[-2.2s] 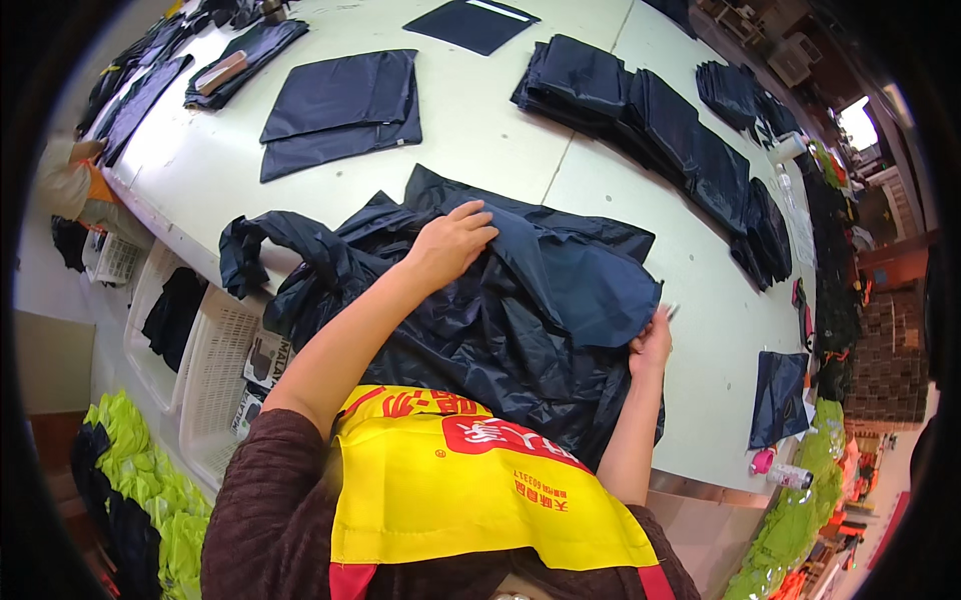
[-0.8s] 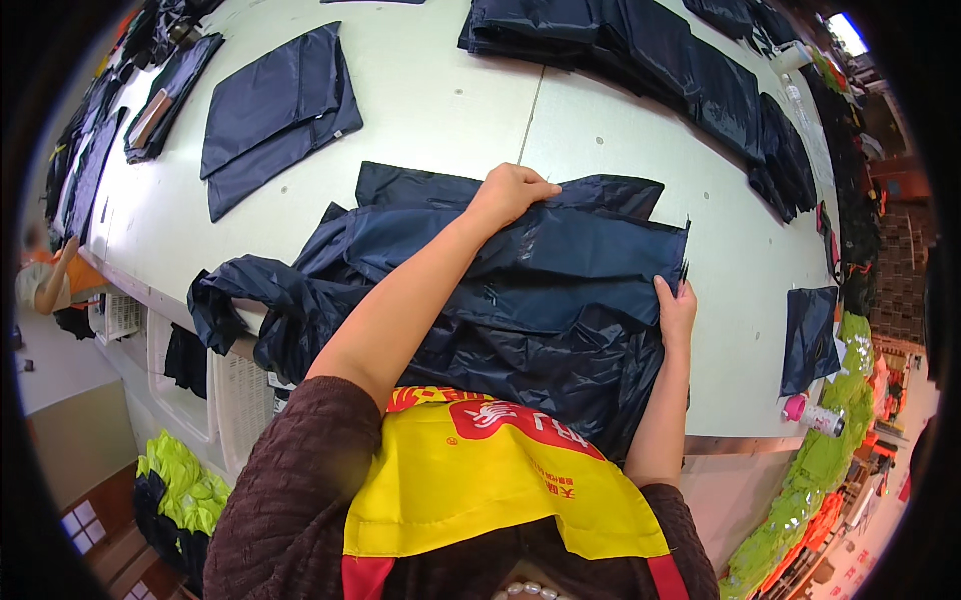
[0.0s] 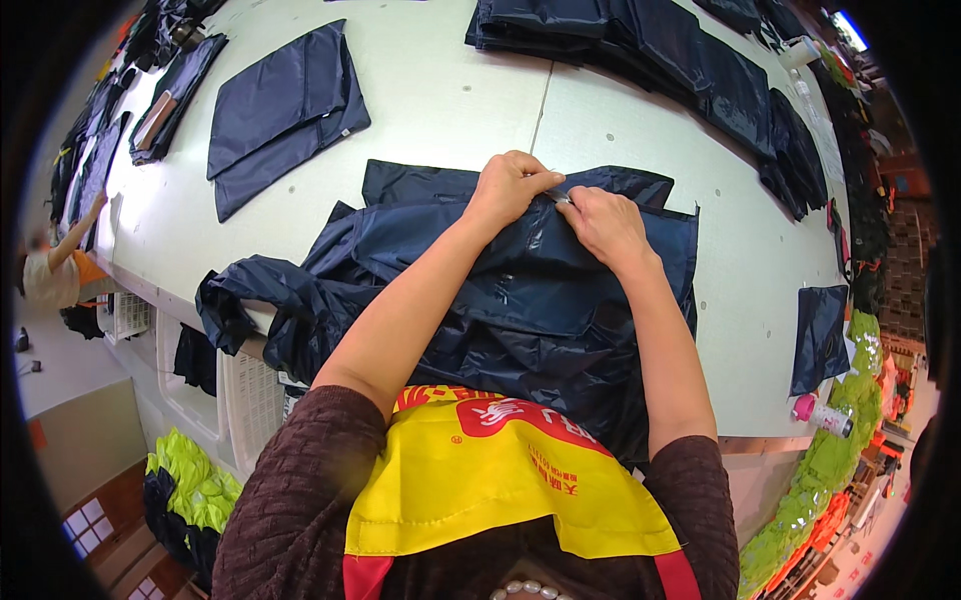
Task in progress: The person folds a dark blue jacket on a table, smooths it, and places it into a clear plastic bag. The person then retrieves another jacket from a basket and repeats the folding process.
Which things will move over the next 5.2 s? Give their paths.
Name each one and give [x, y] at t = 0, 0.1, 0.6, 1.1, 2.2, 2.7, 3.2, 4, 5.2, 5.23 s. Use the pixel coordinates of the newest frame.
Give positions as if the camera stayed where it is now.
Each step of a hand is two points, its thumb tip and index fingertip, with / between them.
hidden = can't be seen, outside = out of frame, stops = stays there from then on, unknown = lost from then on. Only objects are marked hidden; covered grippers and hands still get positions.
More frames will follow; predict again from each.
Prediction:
dark blue jacket: [493, 300] [493, 301] [520, 312] [520, 312] [520, 312] [520, 312] [472, 324] [448, 321] [451, 313] [450, 312]
pink-handled thread snips: [562, 196] [564, 198] [727, 310] [738, 338] [703, 230] [694, 221] [721, 293] [711, 318] stops
left hand: [558, 179]/[544, 182] [555, 176]/[544, 180] [334, 393]/[333, 405] [503, 346]/[507, 335] [526, 379]/[527, 368] [523, 377]/[524, 367] [409, 296]/[415, 271] [386, 228]/[367, 232] [415, 277]/[393, 274] [416, 279]/[395, 276]
right hand: [562, 207]/[581, 210] [565, 204]/[582, 209] [724, 310]/[731, 310] [704, 224]/[707, 212] [703, 237]/[708, 243] [694, 226]/[700, 233] [720, 298]/[725, 298] [595, 296]/[609, 298] [540, 290]/[544, 266] [522, 315]/[523, 285]

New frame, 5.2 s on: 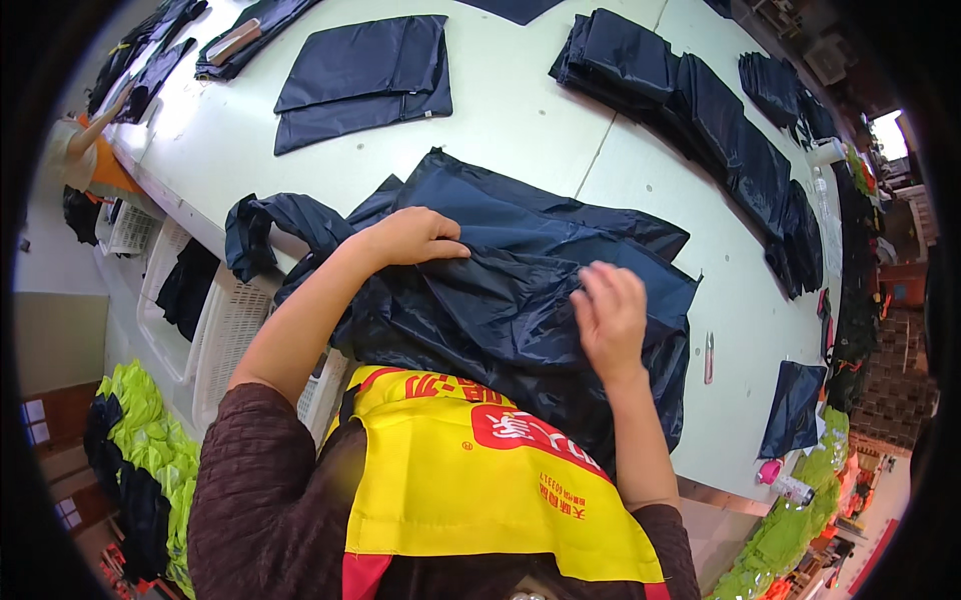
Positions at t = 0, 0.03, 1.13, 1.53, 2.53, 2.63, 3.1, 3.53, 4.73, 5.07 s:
left hand: [465, 255]/[443, 249] [465, 257]/[443, 251] [525, 348]/[539, 315] [434, 237]/[407, 214] [501, 322]/[505, 309] [506, 295]/[503, 287] [525, 317]/[539, 298] [528, 300]/[538, 275] [531, 272]/[536, 258] [539, 257]/[542, 243]
right hand: [578, 293]/[589, 272] [558, 312]/[568, 284] [568, 321]/[565, 285] [543, 303]/[556, 266] [544, 284]/[550, 249] [568, 305]/[563, 269] [566, 300]/[557, 272] [549, 304]/[550, 288] [549, 275]/[556, 259] [554, 260]/[556, 253]

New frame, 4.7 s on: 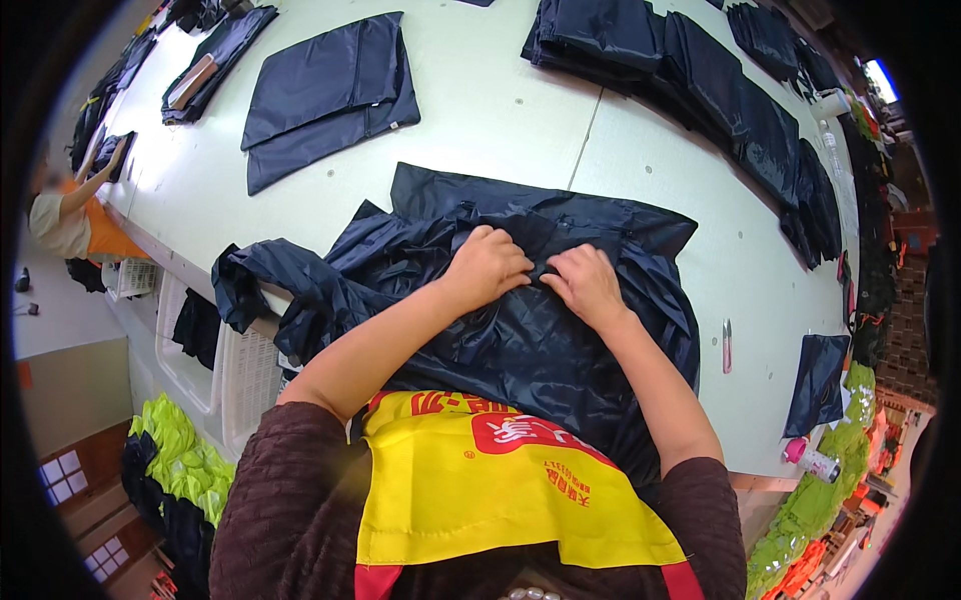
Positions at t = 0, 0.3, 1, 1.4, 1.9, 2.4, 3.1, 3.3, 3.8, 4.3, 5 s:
dark blue jacket: [499, 307] [499, 302] [496, 303] [495, 301] [493, 298] [480, 285] [492, 284] [497, 286] [495, 279] [506, 294] [477, 277]
left hand: [526, 282]/[529, 265] [532, 264]/[534, 248] [524, 249]/[538, 232] [528, 248]/[538, 230] [533, 247]/[543, 228] [539, 223]/[546, 212] [553, 204]/[549, 193] [555, 195]/[550, 188] [609, 226]/[611, 210] [592, 212]/[611, 202] [554, 220]/[555, 210]
right hand: [546, 281]/[551, 263] [550, 264]/[551, 255] [570, 223]/[571, 215] [599, 227]/[598, 215] [599, 207]/[601, 197] [501, 181]/[506, 182] [583, 195]/[584, 192] [613, 200]/[617, 201] [609, 198]/[613, 200] [622, 192]/[623, 193] [625, 214]/[622, 202]

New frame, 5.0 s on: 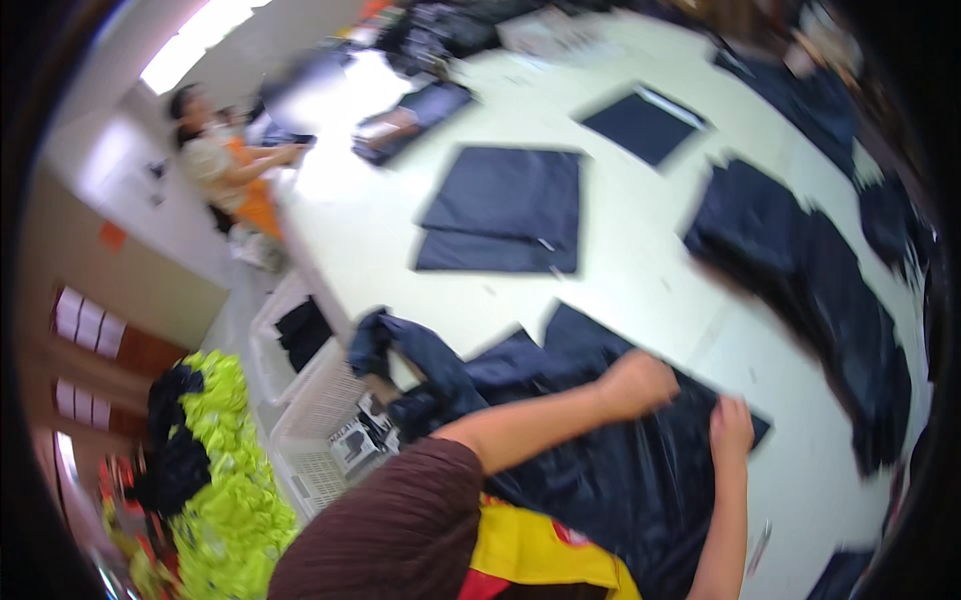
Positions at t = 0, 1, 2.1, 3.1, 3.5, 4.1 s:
dark blue jacket: [578, 427] [579, 404] [604, 409] [594, 436] [614, 454] [643, 466]
left hand: [660, 401]/[664, 393] [718, 442]/[722, 432] [724, 436]/[729, 427] [693, 414]/[695, 411] [686, 403]/[687, 401] [682, 395]/[677, 390]
right hand: [720, 410]/[721, 398] [732, 433]/[734, 431] [730, 440]/[734, 444] [727, 433]/[731, 432] stops

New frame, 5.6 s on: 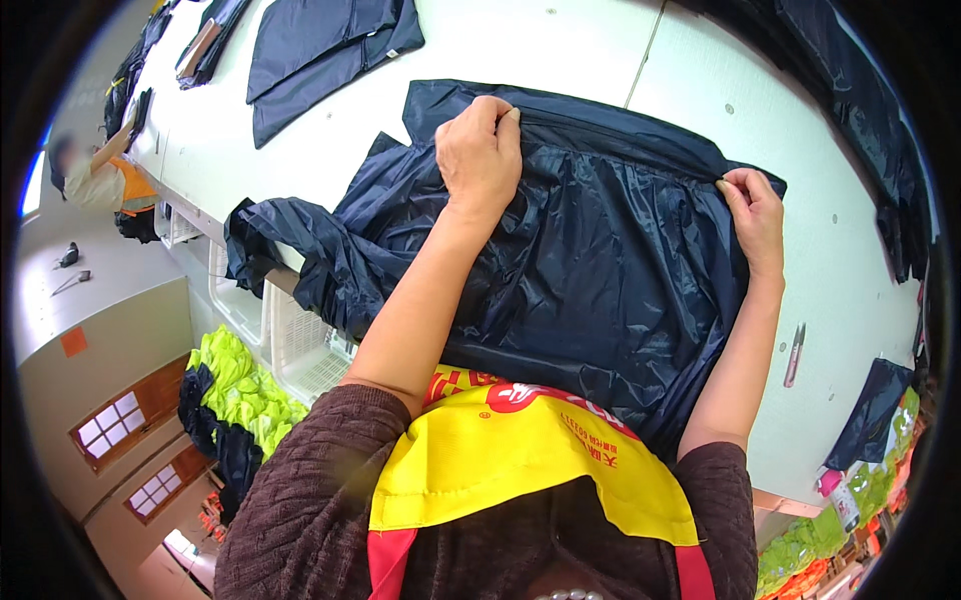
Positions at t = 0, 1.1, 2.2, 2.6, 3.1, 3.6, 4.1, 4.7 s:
dark blue jacket: [541, 247] [503, 267] [557, 276] [549, 370] [606, 376] [587, 230] [554, 233] [589, 175]
pink-handled thread snips: [794, 355] [814, 332] [734, 335] [749, 459] [727, 435] [700, 408] [705, 388] [726, 381]
left hand: [515, 112]/[508, 113] [390, 189]/[384, 181] [411, 260]/[378, 219] [362, 328]/[368, 303] unknown
right hand: [724, 181]/[728, 181] [807, 345]/[811, 345] [697, 332]/[729, 328] [706, 443]/[725, 431] unknown

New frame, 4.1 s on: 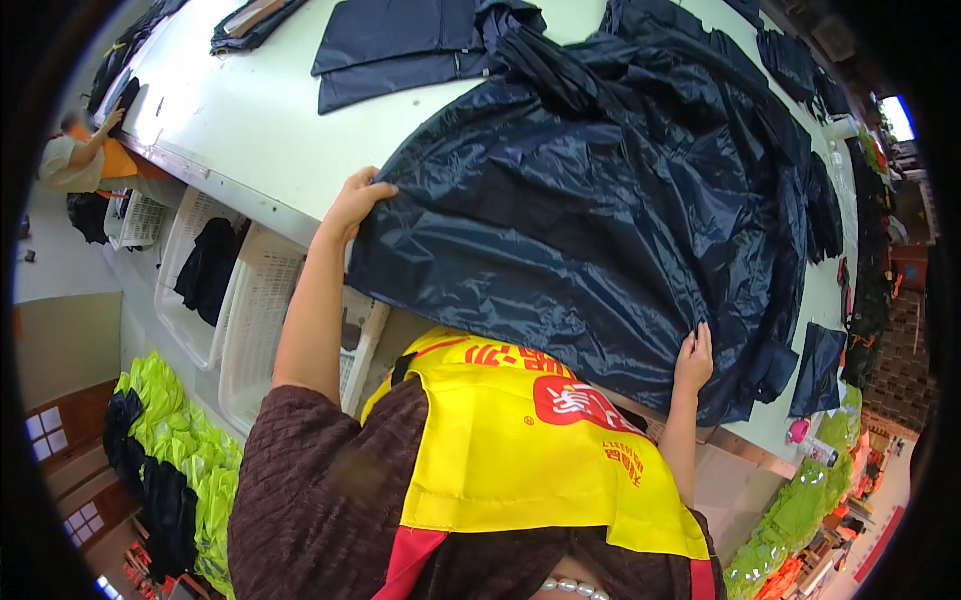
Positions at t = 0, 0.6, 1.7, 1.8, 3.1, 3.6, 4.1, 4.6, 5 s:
dark blue jacket: [586, 225] [587, 199] [606, 199] [602, 208] [601, 248] stops
pink-handled thread snips: [697, 336] [713, 326] [656, 164] [656, 172] [636, 281] [570, 330] [628, 377] [619, 313] [635, 307]
left hand: [391, 186]/[391, 184] [377, 135]/[360, 126] [544, 253]/[544, 225] [514, 237]/[523, 232] [561, 262]/[565, 270] [574, 274]/[575, 285] [586, 283]/[585, 300] stops
right hand: [694, 335]/[702, 324] [706, 318]/[706, 314] [613, 165]/[615, 168] [617, 178]/[618, 180] [605, 285]/[603, 263] [590, 315]/[591, 304] [598, 392]/[593, 377] [614, 329]/[631, 310] [628, 326]/[645, 309]

